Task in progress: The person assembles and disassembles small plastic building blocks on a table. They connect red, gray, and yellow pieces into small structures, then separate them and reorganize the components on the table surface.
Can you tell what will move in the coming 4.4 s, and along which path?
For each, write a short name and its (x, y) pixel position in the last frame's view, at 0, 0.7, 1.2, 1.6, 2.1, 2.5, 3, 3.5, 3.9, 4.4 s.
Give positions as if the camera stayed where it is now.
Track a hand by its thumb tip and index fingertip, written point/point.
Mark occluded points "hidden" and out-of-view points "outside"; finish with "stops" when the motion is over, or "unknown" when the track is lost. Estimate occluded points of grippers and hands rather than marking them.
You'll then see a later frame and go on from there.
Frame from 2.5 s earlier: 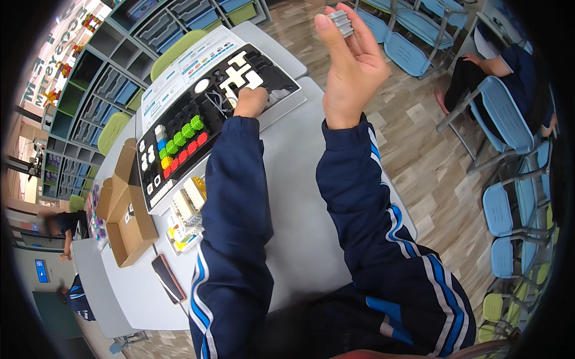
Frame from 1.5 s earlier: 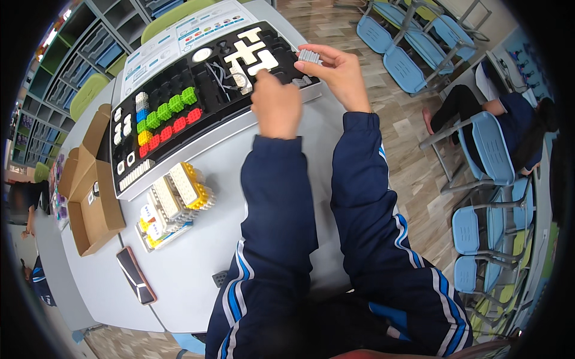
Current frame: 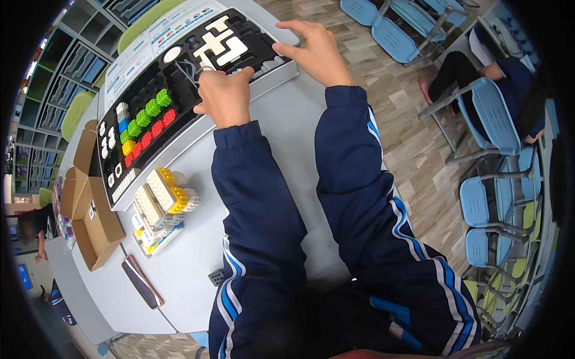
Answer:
left hand: (251, 74)/(225, 80) (254, 74)/(223, 76) (254, 73)/(222, 75) (252, 74)/(228, 76) (252, 77)/(229, 77) (249, 74)/(228, 76) (249, 71)/(228, 74) (260, 70)/(237, 70) (243, 69)/(230, 69) (243, 72)/(235, 73)
right hand: (275, 51)/(279, 26) (258, 68)/(265, 43) (261, 64)/(269, 36) (267, 63)/(270, 39) (256, 65)/(259, 39) (251, 65)/(270, 33) (258, 66)/(274, 19) (264, 57)/(271, 28) (264, 59)/(272, 31) (260, 63)/(268, 36)

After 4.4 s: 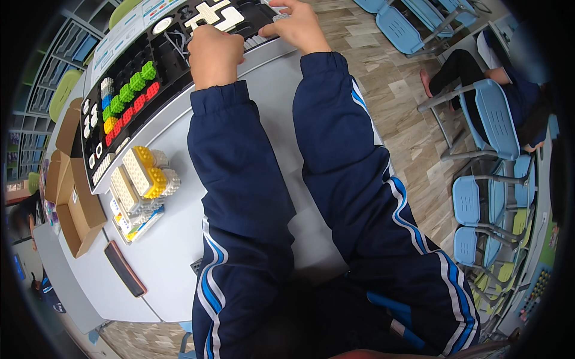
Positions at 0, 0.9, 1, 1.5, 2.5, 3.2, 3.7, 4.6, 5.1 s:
small gray square plate: (279, 17) (260, 21) (249, 31) hidden hidden hidden hidden hidden hidden
black studded block: (196, 267) (196, 267) (196, 267) (196, 267) (196, 267) (196, 267) (196, 267) (201, 263) (180, 249)
black studded block: hidden hidden hidden hidden hidden (218, 256) (218, 256) (223, 247) (196, 241)
left hand: (237, 44)/(229, 44) (228, 41)/(233, 42) (219, 47)/(229, 41) (209, 43)/(218, 38) (225, 39)/(225, 39) (460, 140)/(464, 112) (432, 332)/(448, 321) (209, 264)/(196, 251) (194, 251)/(174, 231)
right hand: (257, 35)/(268, 8) (264, 11)/(271, 10) (251, 20)/(256, 17) (241, 39)/(241, 37) outside outside (201, 17)/outside (237, 251)/(212, 239) (212, 242)/(185, 232)

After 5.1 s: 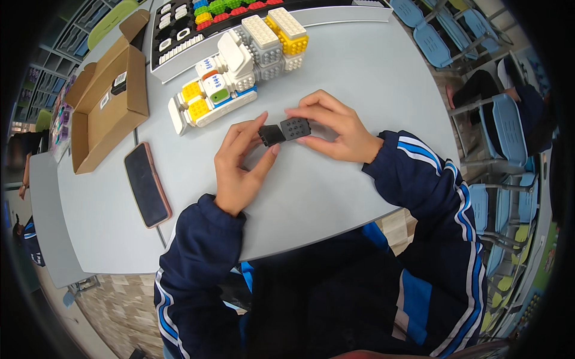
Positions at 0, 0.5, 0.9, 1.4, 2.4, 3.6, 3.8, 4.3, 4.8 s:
black studded block: (271, 135) (269, 141) (276, 153) (277, 161) (280, 166) (292, 193) (296, 203) outside hidden
black studded block: (296, 128) (301, 128) (355, 26) outside hidden hidden hidden hidden hidden
left hand: (278, 150)/(268, 116) (275, 153)/(262, 125) (276, 167)/(273, 139) (280, 180)/(276, 153) (278, 191)/(278, 158) (291, 214)/(289, 184) (293, 207)/(288, 183) (295, 198)/(298, 191) (301, 206)/(302, 196)
right hand: (305, 140)/(289, 113) (309, 141)/(294, 112) (360, 36)/(352, 14) outside (301, 1)/outside (310, 204)/(294, 191) (310, 212)/(279, 193) outside outside

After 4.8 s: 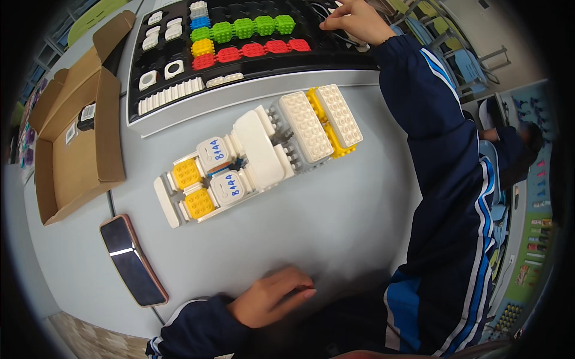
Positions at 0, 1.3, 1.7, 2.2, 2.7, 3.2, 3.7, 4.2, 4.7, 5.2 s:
white multicolored block robot model: (247, 162) (247, 162) (247, 162) (247, 162) (258, 174) (263, 202) (268, 221) (258, 201) (249, 204) (277, 249)
long white studded plate: (340, 115) (340, 115) (340, 115) (340, 115) (359, 138) (366, 175) (370, 196) (380, 160) (362, 148) (374, 153)
long white studded plate: (305, 126) (305, 126) (305, 126) (305, 126) (328, 132) (335, 165) (339, 181) (332, 174) (321, 169) (355, 233)
gray studded cube with white cap: (310, 156) (310, 156) (310, 156) (310, 156) (326, 162) (330, 192) (330, 205) (322, 200) (311, 195) (341, 252)
yellow studded cube with white cap: (342, 144) (342, 144) (342, 144) (342, 144) (354, 163) (357, 194) (362, 209) (373, 173) (354, 163) (363, 164)
yellow studded cube with white cap: (317, 101) (317, 101) (317, 101) (317, 101) (342, 131) (348, 144) (352, 154) (356, 165) (354, 143) (360, 146)
left hand: (310, 297)/(310, 287) (309, 291)/(308, 286) (297, 278)/(300, 279) (277, 254)/(271, 250) (241, 233)/(167, 219) (197, 220)/(202, 182) (206, 223)/(201, 192) (199, 218)/(197, 184) (190, 223)/(189, 186) (202, 236)/(207, 197)
right hand: (325, 26)/(329, 23) (354, 21)/(348, 13) (358, 139)/(374, 65) (305, 171)/(312, 62) (312, 177)/(326, 109) (324, 210)/(331, 147) (331, 212)/(339, 167) (354, 168)/(351, 147) (331, 172)/(353, 131) (311, 270)/(326, 195)

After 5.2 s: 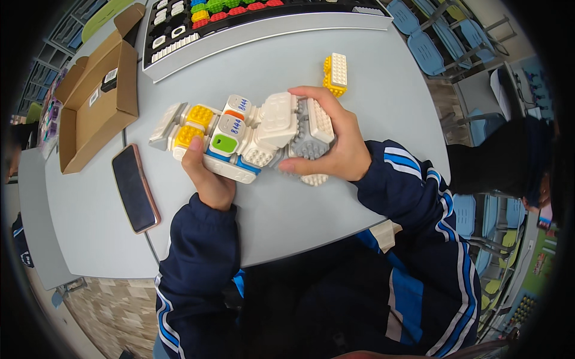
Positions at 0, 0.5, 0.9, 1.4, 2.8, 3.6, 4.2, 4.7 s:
white multicolored block robot model: (246, 136) (251, 139) (252, 142) (227, 129) (206, 73) (199, 79) stops
long white studded plate: (320, 119) (328, 125) (342, 102) (349, 112) (351, 118) stops
gray studded cube with white cap: (312, 145) (318, 149) (334, 114) (340, 127) (342, 134) stops
left hand: (189, 138)/(201, 116) (199, 141)/(205, 117) (203, 143)/(207, 120) (170, 142)/(178, 118) (182, 105)/(183, 103) (279, 195)/(280, 182) (285, 200)/(286, 181) (292, 214)/(296, 200)
right hand: (285, 170)/(293, 95) (292, 165)/(299, 98) (315, 122)/(308, 92) (325, 130)/(332, 92) (345, 155)/(352, 142) (299, 192)/(300, 179) (296, 189)/(296, 178) (298, 206)/(303, 194)

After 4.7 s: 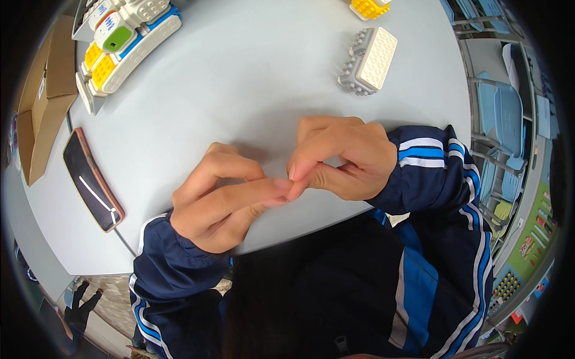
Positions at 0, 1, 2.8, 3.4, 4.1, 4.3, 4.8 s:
long white studded plate: outside outside outside outside (272, 120) (261, 119) (275, 105)
long white studded plate: (376, 58) (372, 79) (303, 63) (292, 55) stops
gray studded cube with white cap: (358, 79) hidden (231, 144) (243, 87) stops
gray studded cube with white cap: (365, 43) hidden (200, 107) (179, 85) stops
yellow studded cube with white cap: (369, 7) (369, 7) (369, 7) (368, 2) (266, 171) (262, 165) (265, 166)
yellow studded cube with white cap: outside outside outside outside (243, 129) (244, 142) (262, 129)
left hand: (279, 199)/(284, 184) (287, 167)/(252, 92) (241, 143)/(213, 74) (223, 126)/(178, 59) (293, 172)/(232, 88) (281, 163)/(242, 106) (277, 141)/(254, 93)
right hand: (288, 192)/(295, 174) (336, 84)/(340, 57) (278, 92)/(281, 26) outside (274, 142)/(275, 120) (268, 134)/(273, 125) (280, 105)/(281, 111)

